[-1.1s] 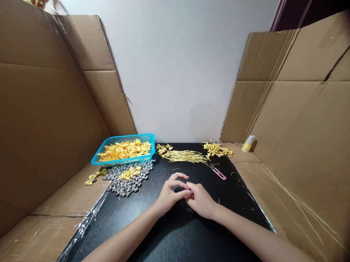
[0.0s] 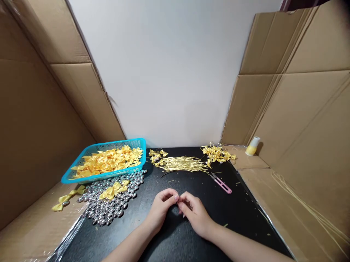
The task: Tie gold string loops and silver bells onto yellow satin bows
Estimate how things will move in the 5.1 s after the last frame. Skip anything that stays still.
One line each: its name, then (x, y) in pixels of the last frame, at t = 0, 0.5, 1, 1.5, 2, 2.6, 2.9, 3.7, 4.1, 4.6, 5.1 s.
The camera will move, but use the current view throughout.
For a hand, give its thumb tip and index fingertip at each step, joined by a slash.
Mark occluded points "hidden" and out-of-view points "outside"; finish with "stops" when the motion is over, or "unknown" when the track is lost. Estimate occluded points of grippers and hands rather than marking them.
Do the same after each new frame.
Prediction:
left hand: (179, 196)/(177, 201) (180, 198)/(177, 202) (180, 198)/(177, 202) (181, 198)/(178, 203) (172, 188)/(175, 191) unknown
right hand: (178, 202)/(178, 207) (176, 208)/(177, 212) (176, 208)/(178, 213) (177, 209)/(179, 214) (181, 200)/(180, 204) (180, 207)/(179, 205) (179, 208)/(179, 207) (179, 209)/(178, 208) (188, 193)/(187, 194) (187, 191)/(187, 190) (189, 187)/(189, 188)

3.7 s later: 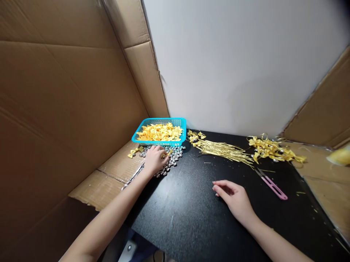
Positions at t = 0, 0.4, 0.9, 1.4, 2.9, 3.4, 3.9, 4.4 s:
left hand: (170, 156)/(167, 158) (220, 173)/(212, 175) (223, 174)/(219, 175) (221, 173)/(218, 173) (225, 179)/(220, 178) (223, 176)/(218, 179) stops
right hand: (213, 188)/(212, 186) (227, 178)/(225, 178) (225, 175)/(224, 174) (228, 173)/(226, 174) (228, 173)/(224, 173) (227, 175)/(224, 174) (225, 175)/(222, 176) (224, 176)/(222, 177)

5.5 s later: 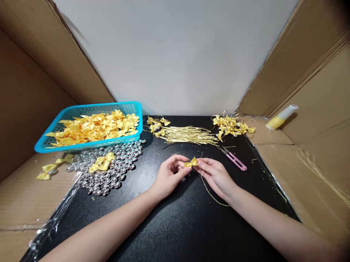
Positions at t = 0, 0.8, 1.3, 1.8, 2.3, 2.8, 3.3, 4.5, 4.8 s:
yellow satin bow: (191, 163) (191, 168) (191, 175) (188, 164) (187, 161) (191, 165) stops
left hand: (191, 168)/(188, 163) (183, 160)/(186, 162) (192, 172)/(194, 164) (192, 170)/(191, 163) (186, 161)/(187, 161) (190, 166)/(182, 166) stops
right hand: (198, 162)/(198, 162) (198, 164)/(196, 163) (195, 169)/(194, 169) (200, 163)/(198, 162) (198, 166)/(198, 167) (191, 176)/(193, 184) (192, 175)/(194, 182) stops

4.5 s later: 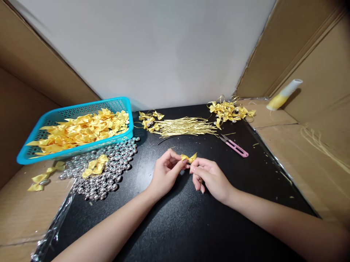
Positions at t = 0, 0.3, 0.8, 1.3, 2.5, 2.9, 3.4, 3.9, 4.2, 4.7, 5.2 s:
yellow satin bow: (189, 159) (189, 159) (189, 159) (189, 159) (189, 161) (189, 174) (191, 173) (189, 170) stops
left hand: (188, 160)/(180, 163) (189, 161)/(181, 163) (188, 162)/(182, 164) (185, 161)/(181, 164) (185, 169)/(186, 170) (185, 171)/(185, 160) (191, 182)/(194, 163) (193, 175)/(190, 164) (192, 176)/(191, 165) (189, 177)/(177, 165) (190, 177)/(186, 170)
right hand: (190, 167)/(193, 174) (190, 167)/(193, 174) (191, 167)/(193, 172) (191, 167)/(193, 172) (190, 166)/(190, 174) (193, 175)/(192, 184) (193, 173)/(193, 180) (193, 170)/(192, 173) (195, 169)/(193, 173) (192, 169)/(195, 174) (193, 171)/(196, 175)

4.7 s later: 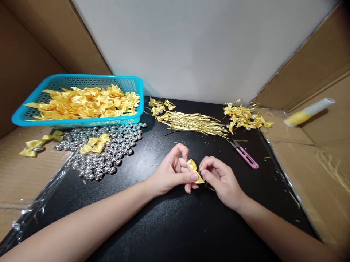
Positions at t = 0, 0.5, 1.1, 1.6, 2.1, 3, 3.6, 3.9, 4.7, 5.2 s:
left hand: (200, 178)/(185, 162) (200, 178)/(194, 169) (199, 181)/(197, 170) (200, 181)/(197, 171) (200, 181)/(197, 171) (201, 180)/(196, 171) (199, 175)/(196, 167) (199, 176)/(198, 168) (199, 178)/(199, 170) (200, 180)/(199, 172)

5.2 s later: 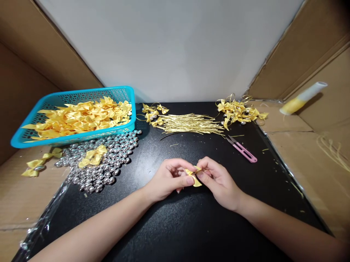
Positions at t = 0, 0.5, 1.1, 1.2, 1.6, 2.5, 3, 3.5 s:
thin gold string: hidden hidden hidden (196, 168) (193, 172) (193, 173) stops
yellow satin bow: (193, 175) (193, 175) (192, 169) (190, 166) (187, 164) (188, 167) (189, 171) (187, 170)
left hand: (195, 181)/(195, 173) (197, 180)/(197, 175) (192, 174)/(191, 169) (189, 170)/(190, 165) (187, 168)/(187, 169) (186, 170)/(188, 169) (187, 173)/(191, 172) (185, 174)/(189, 169)
right hand: (197, 172)/(198, 177) (197, 172)/(198, 177) (198, 168)/(199, 174) (200, 168)/(200, 175) (198, 174)/(198, 182) (196, 174)/(197, 184) (195, 177)/(195, 186) (196, 178)/(195, 187)

